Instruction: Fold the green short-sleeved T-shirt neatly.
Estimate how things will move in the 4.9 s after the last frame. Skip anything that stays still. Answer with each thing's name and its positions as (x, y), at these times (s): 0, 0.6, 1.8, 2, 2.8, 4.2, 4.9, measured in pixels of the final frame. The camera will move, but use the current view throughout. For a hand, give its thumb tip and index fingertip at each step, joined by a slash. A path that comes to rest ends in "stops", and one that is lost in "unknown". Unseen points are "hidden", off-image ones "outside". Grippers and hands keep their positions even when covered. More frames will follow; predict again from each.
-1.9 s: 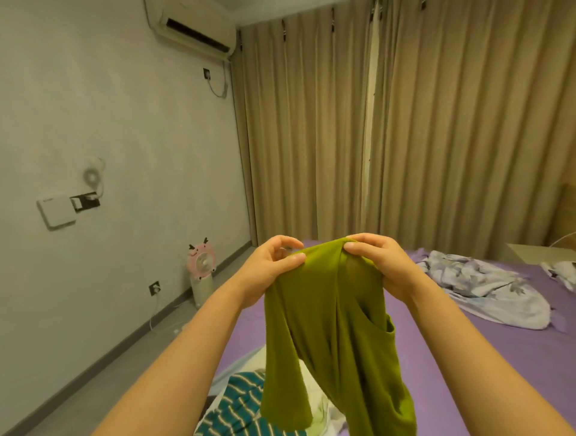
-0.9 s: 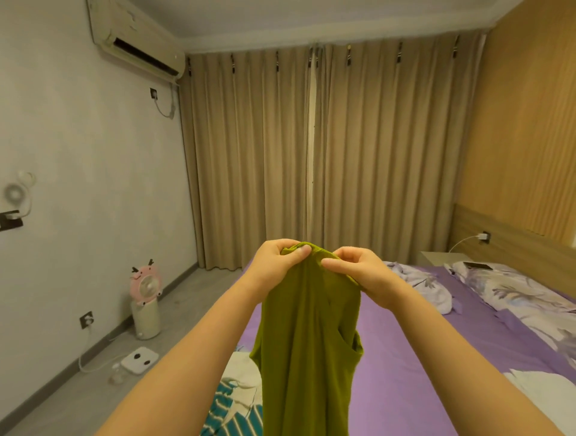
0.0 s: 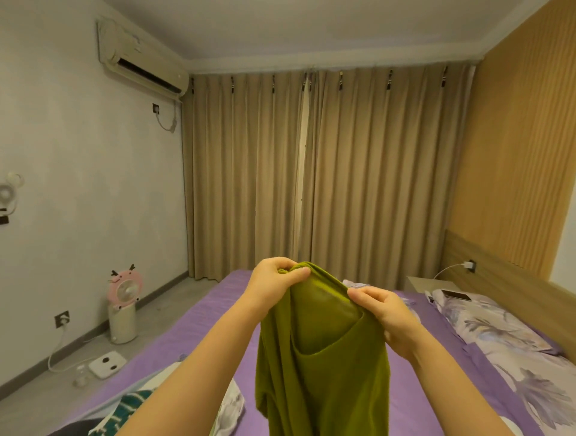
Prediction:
green short-sleeved T-shirt: (324, 373) (379, 386) (385, 408) (377, 409) (390, 401) outside outside
left hand: (310, 269)/(307, 274) (361, 287)/(365, 288) (331, 309)/(330, 285) (308, 292)/(309, 292) (298, 277)/(294, 282) (289, 422)/(288, 427) (302, 385)/(305, 382)
right hand: (346, 293)/(339, 301) (404, 316)/(391, 298) (439, 293)/(438, 302) (440, 302)/(439, 305) (475, 299)/(468, 307) outside (382, 404)/(383, 409)

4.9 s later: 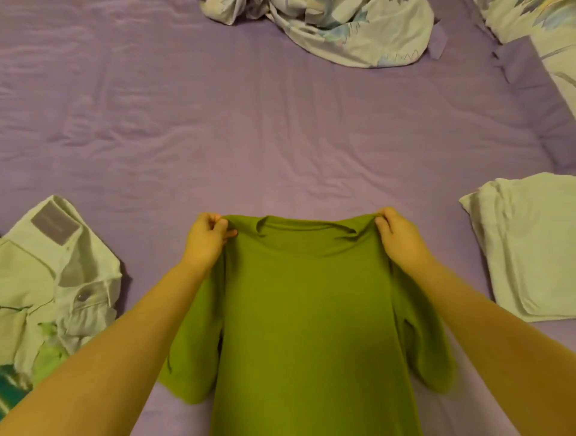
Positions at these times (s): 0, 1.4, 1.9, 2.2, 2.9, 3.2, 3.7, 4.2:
green short-sleeved T-shirt: (311, 355) (330, 306) (339, 307) (336, 313) (351, 321) (352, 321) (392, 327) (342, 294)
left hand: (222, 221)/(224, 222) (386, 225)/(392, 202) (393, 223)/(392, 209) (412, 261)/(413, 251) (435, 282)/(442, 270) (440, 280)/(439, 275) (543, 237)/(543, 236) (420, 254)/(434, 251)
right hand: (379, 219)/(377, 221) (458, 284)/(471, 287) (496, 294)/(496, 277) (478, 288)/(491, 277) (445, 303)/(440, 287) (455, 298)/(448, 290) (506, 293)/(526, 312) (482, 296)/(498, 300)

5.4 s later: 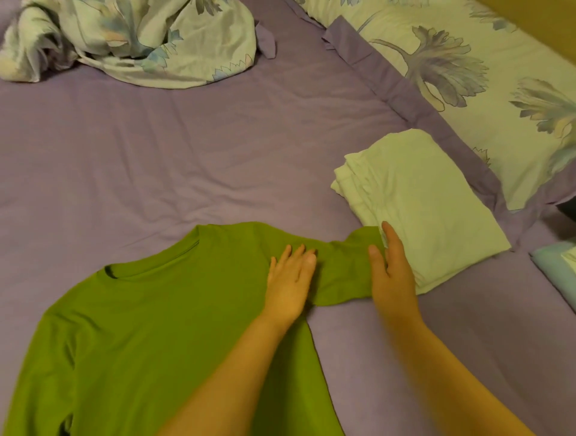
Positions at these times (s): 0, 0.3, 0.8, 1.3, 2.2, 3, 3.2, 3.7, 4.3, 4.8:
green short-sleeved T-shirt: (198, 369) (213, 394) (195, 417) (184, 426) (148, 417) (177, 432) (182, 423) outside outside outside
left hand: (309, 254)/(312, 244) (190, 261)/(240, 258) (185, 290)/(184, 290) (96, 394)/(97, 372) outside (63, 386)/(76, 359) (82, 384)/(92, 344) outside/(62, 430) outside outside
right hand: (373, 246)/(383, 222) (251, 270)/(251, 232) (256, 307)/(263, 274) (174, 368)/(180, 330) (42, 415)/(54, 356) (109, 344)/(134, 324) (142, 342)/(148, 299) (169, 425)/(173, 382) outside outside

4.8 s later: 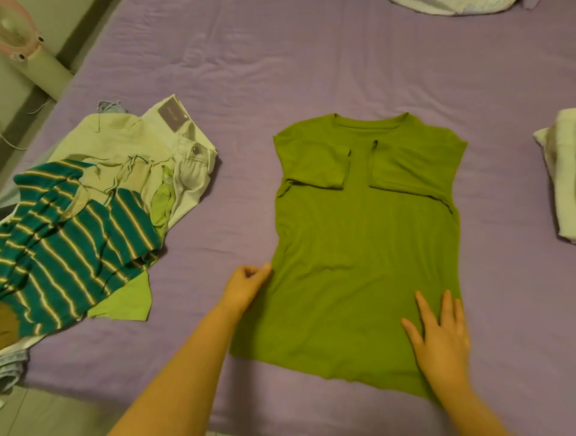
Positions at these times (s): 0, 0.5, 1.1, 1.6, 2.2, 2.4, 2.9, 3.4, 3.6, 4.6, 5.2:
green short-sleeved T-shirt: (364, 247) (360, 267) (365, 287) (372, 201) (368, 162) (365, 169) (360, 172) (364, 174) (366, 170) (332, 145) (315, 162)
left hand: (268, 267)/(265, 279) (253, 343)/(254, 349) (250, 352)/(247, 367) (266, 220)/(270, 219) (284, 118)/(295, 115) (309, 119)/(309, 118) (348, 131)/(344, 131) (354, 123)/(349, 123) (353, 116)/(348, 117) (334, 114)/(355, 119) (294, 167)/(274, 154)
right hand: (403, 307)/(416, 299) (442, 370)/(455, 371) (465, 393)/(464, 385) (459, 244)/(460, 242) (458, 124)/(449, 121) (426, 124)/(423, 125) (391, 134)/(392, 132) (440, 136)/(456, 134) (469, 126)/(466, 129) (347, 146)/(354, 111) (315, 191)/(315, 171)

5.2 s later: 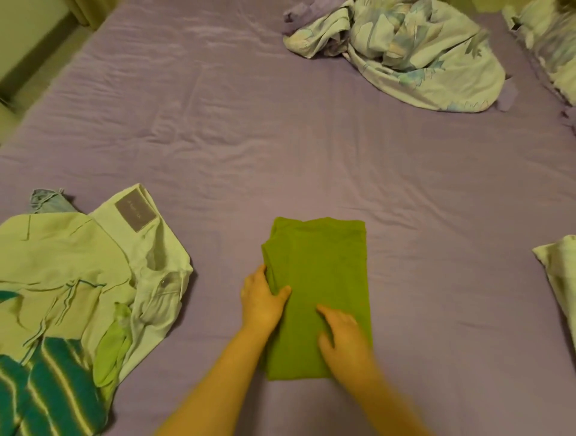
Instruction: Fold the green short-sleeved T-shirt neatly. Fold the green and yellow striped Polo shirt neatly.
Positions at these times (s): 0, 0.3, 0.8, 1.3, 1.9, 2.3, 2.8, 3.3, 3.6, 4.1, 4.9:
green short-sleeved T-shirt: (317, 292) (320, 295) (448, 346) outside outside outside stops
green and yellow striped polo shirt: (49, 391) (49, 391) (49, 391) (49, 391) (49, 391) (49, 391) (49, 391) (49, 391) (49, 391) (49, 391) (53, 416)
left hand: (289, 287)/(264, 265) (302, 277)/(289, 279) (416, 305)/(417, 289) outside outside outside outside unknown
right hand: (318, 330)/(316, 298) (341, 293)/(350, 292) (488, 320)/(475, 295) outside outside outside outside unknown

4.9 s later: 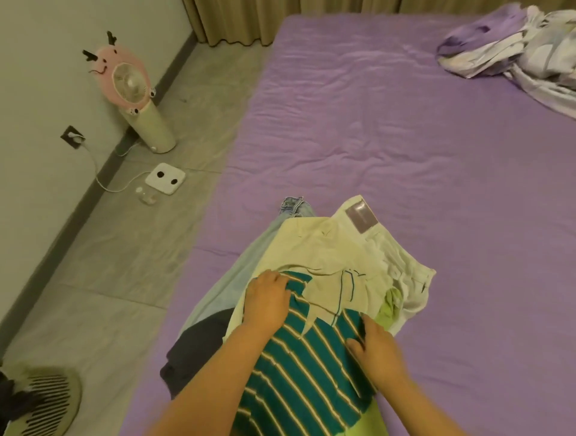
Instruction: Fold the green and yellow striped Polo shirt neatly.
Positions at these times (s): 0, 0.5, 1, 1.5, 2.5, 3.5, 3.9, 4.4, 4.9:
green and yellow striped polo shirt: (301, 369) (300, 360) (413, 403) outside hidden outside outside outside outside
left hand: (287, 282)/(288, 274) (308, 282)/(304, 281) (378, 295)/(359, 302) unknown
right hand: (346, 336)/(359, 314) (376, 322)/(372, 326) outside/(562, 391) unknown

